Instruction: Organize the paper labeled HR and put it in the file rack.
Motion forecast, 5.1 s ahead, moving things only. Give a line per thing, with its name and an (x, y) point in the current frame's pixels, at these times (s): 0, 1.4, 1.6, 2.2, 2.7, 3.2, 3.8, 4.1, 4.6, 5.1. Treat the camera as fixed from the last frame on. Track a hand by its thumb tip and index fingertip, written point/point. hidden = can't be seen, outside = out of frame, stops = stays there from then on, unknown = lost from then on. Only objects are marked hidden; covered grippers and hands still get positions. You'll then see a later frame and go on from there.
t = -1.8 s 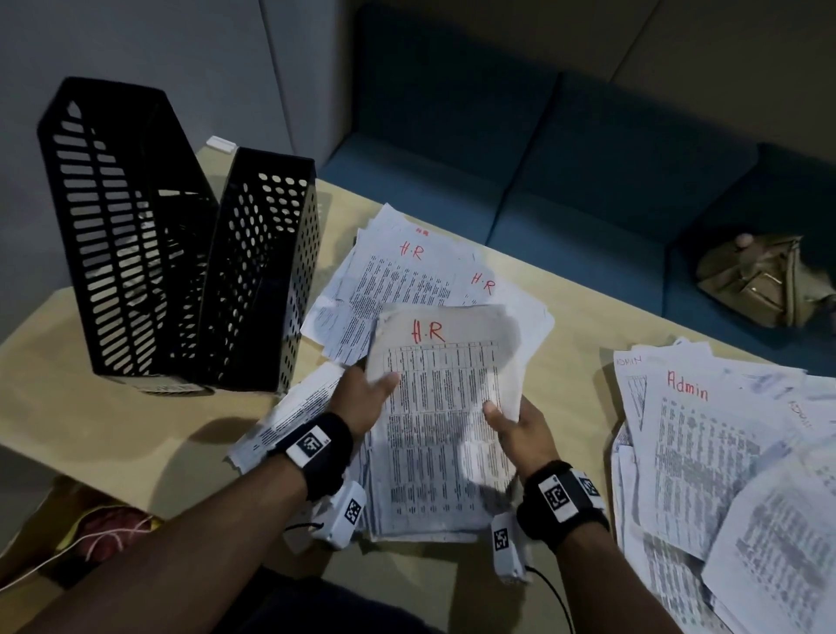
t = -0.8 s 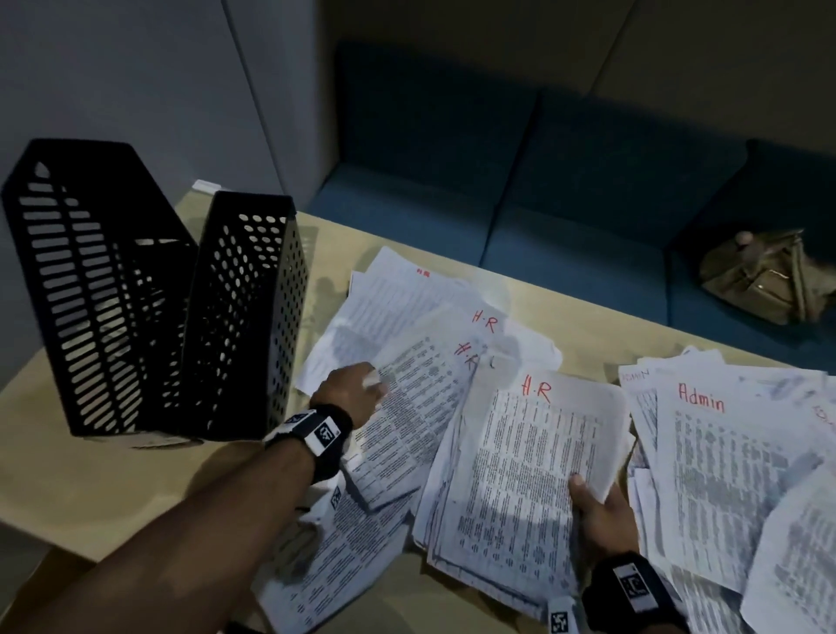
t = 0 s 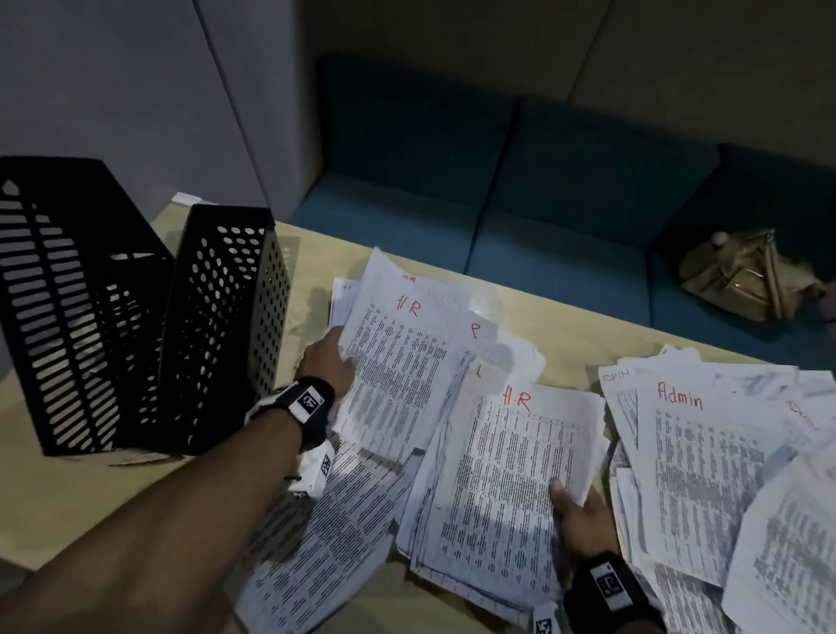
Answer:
stack of HR papers: (507, 494) (492, 496) (517, 495) (552, 492) (541, 510) (535, 509) (515, 501) (465, 528) (458, 535) (460, 546)
HR sheets with blue label on top: (320, 543) (320, 543) (345, 529) (408, 427) (423, 457) (413, 447) (442, 515) (475, 563) hidden hidden
left hand: (354, 355)/(348, 330) (415, 426)/(399, 397) (362, 445)/(319, 400) (372, 333)/(363, 334) (402, 384)/(397, 373) (409, 362)/(406, 315) (424, 368)/(402, 377) (424, 468)/(409, 438) (431, 422)/(412, 356) (429, 405)/(426, 404)
right hand: (549, 478)/(552, 485) (545, 478)/(554, 469) (569, 476)/(577, 476) (601, 488)/(607, 487) (591, 503)/(597, 502) (585, 500)/(592, 495) (536, 467)/(540, 461) (540, 478)/(525, 484) (515, 490)/(520, 478) (540, 478)/(521, 484)

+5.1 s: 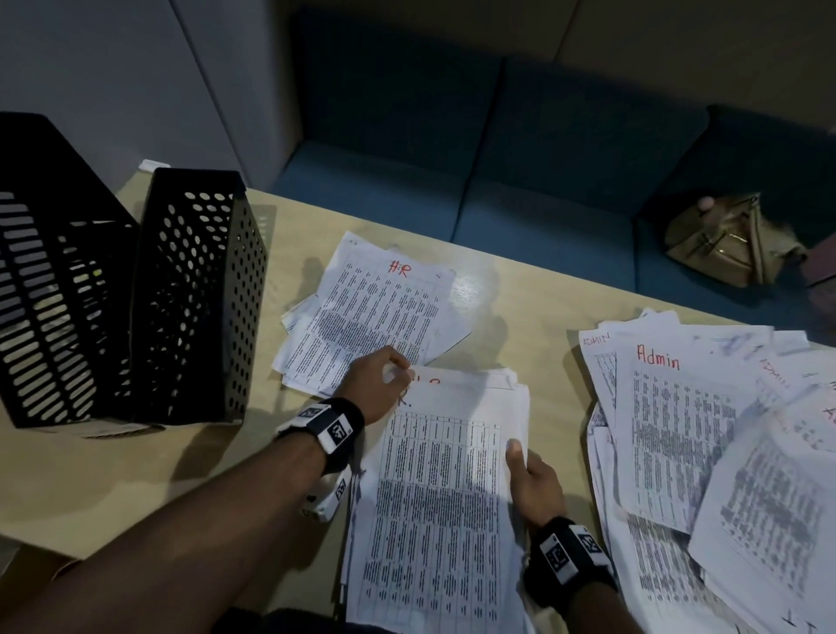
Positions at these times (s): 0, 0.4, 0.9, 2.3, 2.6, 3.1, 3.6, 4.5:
stack of HR papers: (440, 503) (432, 499) (495, 477) (494, 475) (494, 471) (473, 479) (436, 443) (483, 340)
loose sheets with red HR label: (368, 316) (368, 316) (381, 346) (384, 367) (388, 375) (438, 351) hidden hidden
left hand: (409, 371)/(407, 371) (416, 380)/(421, 366) (347, 375)/(301, 318) (353, 329)/(338, 305) (375, 334)/(359, 302) (392, 329)/(390, 318) (399, 398)/(368, 371) (414, 328)/(425, 269)
right hand: (517, 436)/(502, 445) (475, 446)/(482, 435) (538, 447)/(551, 449) (540, 453)/(552, 453) (541, 450)/(552, 453) (512, 421)/(520, 422) (480, 411)/(502, 399) (508, 348)/(583, 310)

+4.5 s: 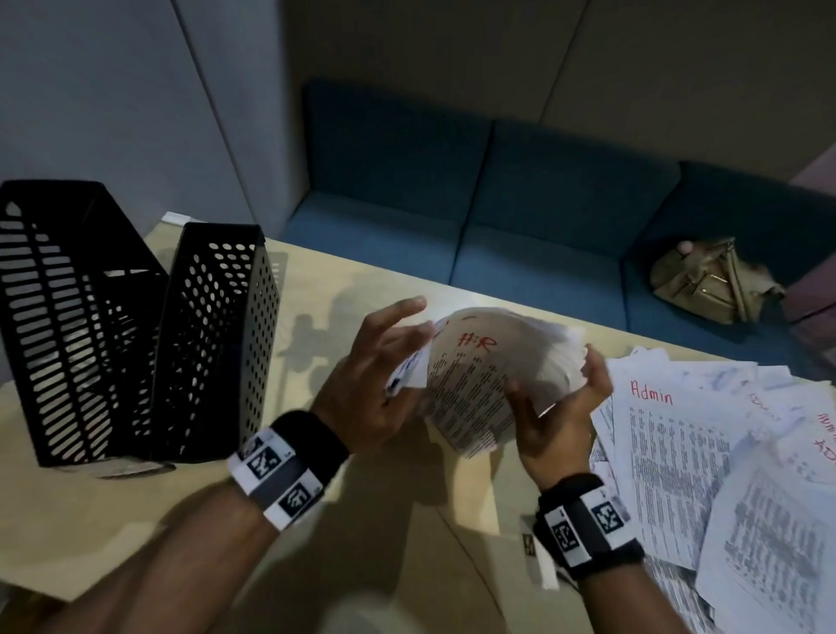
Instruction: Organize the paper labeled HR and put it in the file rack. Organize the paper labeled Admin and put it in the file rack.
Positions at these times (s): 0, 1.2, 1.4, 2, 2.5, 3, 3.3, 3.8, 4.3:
stack of HR papers: (490, 376) (463, 380) (451, 380) (40, 294) (3, 236) (129, 227) (148, 257) (152, 290) hidden
stack of Admin papers: (705, 497) (705, 497) (705, 497) (705, 497) (705, 497) (705, 497) (705, 497) (705, 497) (748, 509)
left hand: (425, 366)/(437, 314) (403, 399)/(402, 371) (393, 417)/(387, 413) outside outside (108, 282)/(123, 272) (178, 325)/(137, 295) (317, 349)/(344, 323) (574, 483)/(596, 482)
right hand: (509, 384)/(577, 348) (472, 393)/(489, 379) (462, 385)/(474, 389) (218, 331)/(254, 314) (160, 356)/(167, 302) (156, 323)/(150, 314) (184, 326)/(191, 333) (361, 364)/(350, 357) (710, 562)/(719, 539)

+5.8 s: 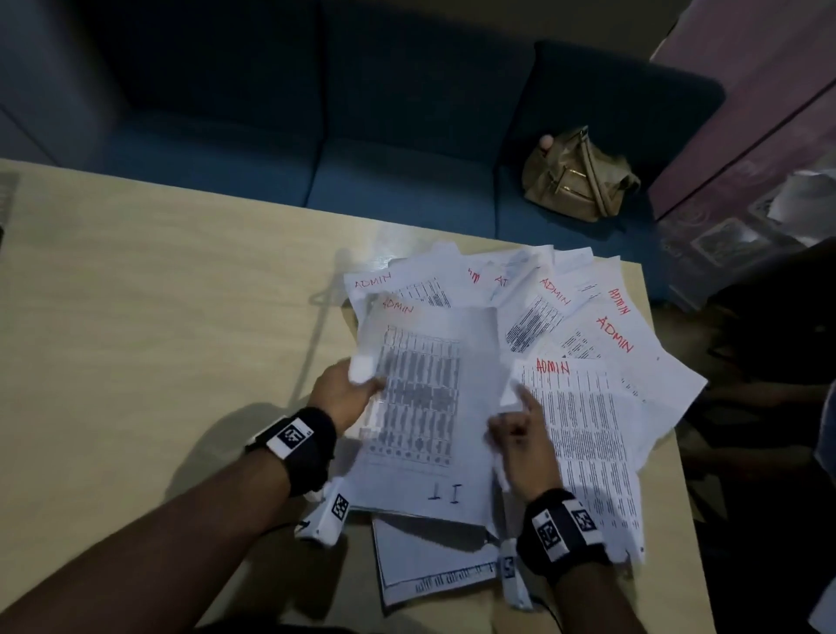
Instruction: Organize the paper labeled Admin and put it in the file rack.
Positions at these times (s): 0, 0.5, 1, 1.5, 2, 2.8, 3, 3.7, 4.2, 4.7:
stack of Admin papers: (421, 408) (345, 389) (308, 374) (282, 368) (381, 379) (413, 400) (409, 403) (391, 401) (405, 419) (400, 436)
sheet with red Admin label: (585, 444) (571, 467) (457, 357) (416, 277) (399, 378) hidden hidden hidden hidden hidden
sheet with black Admin label: hidden hidden hidden hidden (570, 430) (550, 462) (558, 472) (465, 418) (407, 426) hidden
left hand: (381, 374)/(373, 373) (297, 361)/(293, 358) (258, 363)/(262, 360) (238, 364)/(242, 360) (345, 349)/(348, 350) (358, 378)/(356, 358) (358, 379)/(354, 356) (371, 374)/(374, 359) (372, 398)/(372, 377) (364, 383)/(382, 320)
right hand: (486, 421)/(512, 390) (601, 468)/(637, 454) (516, 330)/(518, 334) (485, 286)/(484, 279) (460, 374)/(464, 372) (585, 469)/(631, 476) (591, 475)/(652, 477) (512, 396)/(522, 384) (470, 366)/(491, 356) (452, 364)/(472, 320)

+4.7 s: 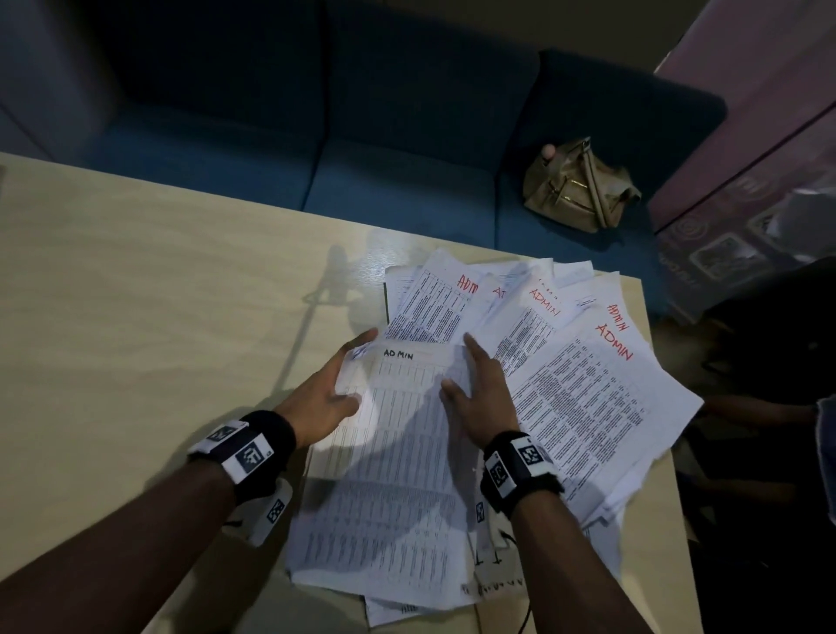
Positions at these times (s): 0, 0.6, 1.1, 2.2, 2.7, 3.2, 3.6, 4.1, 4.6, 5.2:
stack of Admin papers: (392, 471) (379, 501) (377, 496) (378, 472) (392, 476) (382, 481) (372, 482) (365, 484) (356, 470) (381, 457)
sheets with large red Admin label: (598, 412) (593, 407) (550, 405) (523, 382) (395, 474) hidden hidden hidden hidden hidden
sheets labeled Admin and IT: hidden hidden hidden hidden (510, 353) (510, 353) (515, 328) (546, 352) (446, 395) (369, 458)
left hand: (356, 396)/(377, 333) (357, 389)/(359, 364) (346, 394)/(353, 376) (340, 373)/(353, 343) (360, 382)/(355, 343) (354, 387)/(361, 359) (340, 374)/(346, 342) (331, 385)/(330, 361) (336, 357)/(332, 341) (351, 387)/(343, 339)
right hand: (448, 378)/(469, 334) (593, 427)/(636, 433) (597, 437)/(629, 424) (584, 391)/(588, 382) (449, 439)/(468, 439) (435, 361)/(445, 336) (496, 349)/(507, 347) (576, 393)/(587, 393) (490, 428)/(508, 409) (439, 384)/(450, 358)

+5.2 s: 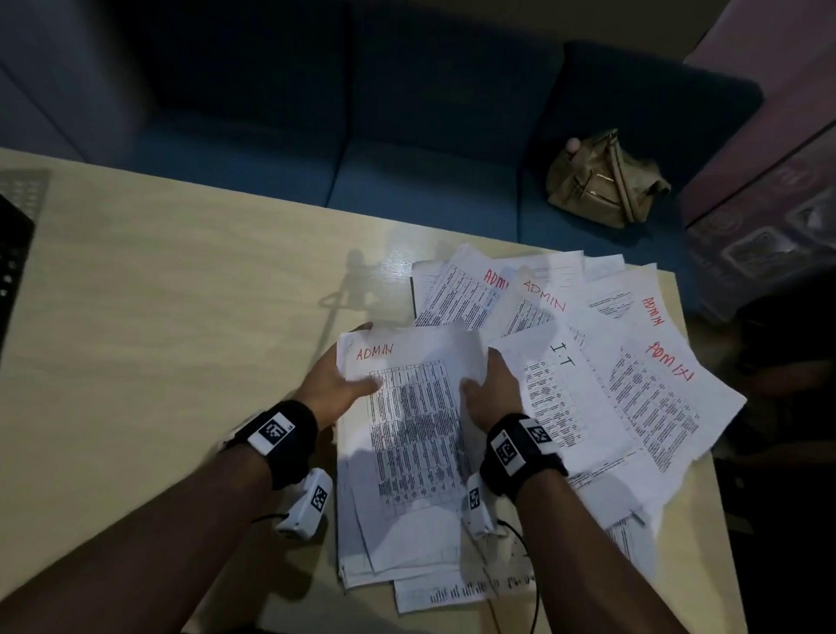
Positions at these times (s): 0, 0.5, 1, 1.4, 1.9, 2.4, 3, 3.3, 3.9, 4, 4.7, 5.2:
stack of Admin papers: (411, 451) (411, 461) (421, 475) (416, 476) (396, 450) (348, 434) (349, 433) (348, 431) (363, 423) (372, 425) (400, 457) (396, 469)
sheets labeled Admin and IT: hidden hidden hidden hidden hidden (488, 449) (497, 441) (494, 439) (558, 331) (506, 355) (401, 451) hidden
left hand: (381, 381)/(373, 333) (365, 397)/(391, 343) (388, 376)/(397, 351) (385, 371)/(371, 363) (366, 380)/(356, 377) (309, 366)/(305, 361) (306, 365)/(304, 367) (307, 366)/(303, 367) (327, 357)/(325, 356) (343, 356)/(341, 349) (354, 351)/(367, 351) (357, 393)/(371, 337)
right hand: (469, 379)/(479, 354) (443, 353)/(477, 324) (468, 360)/(485, 333) (457, 353)/(479, 331) (473, 344)/(485, 325) (541, 396)/(550, 396) (551, 388)/(561, 395) (528, 401)/(567, 389) (614, 320)/(621, 308) (576, 334)/(593, 340) (455, 401)/(467, 390) (456, 376)/(490, 342)

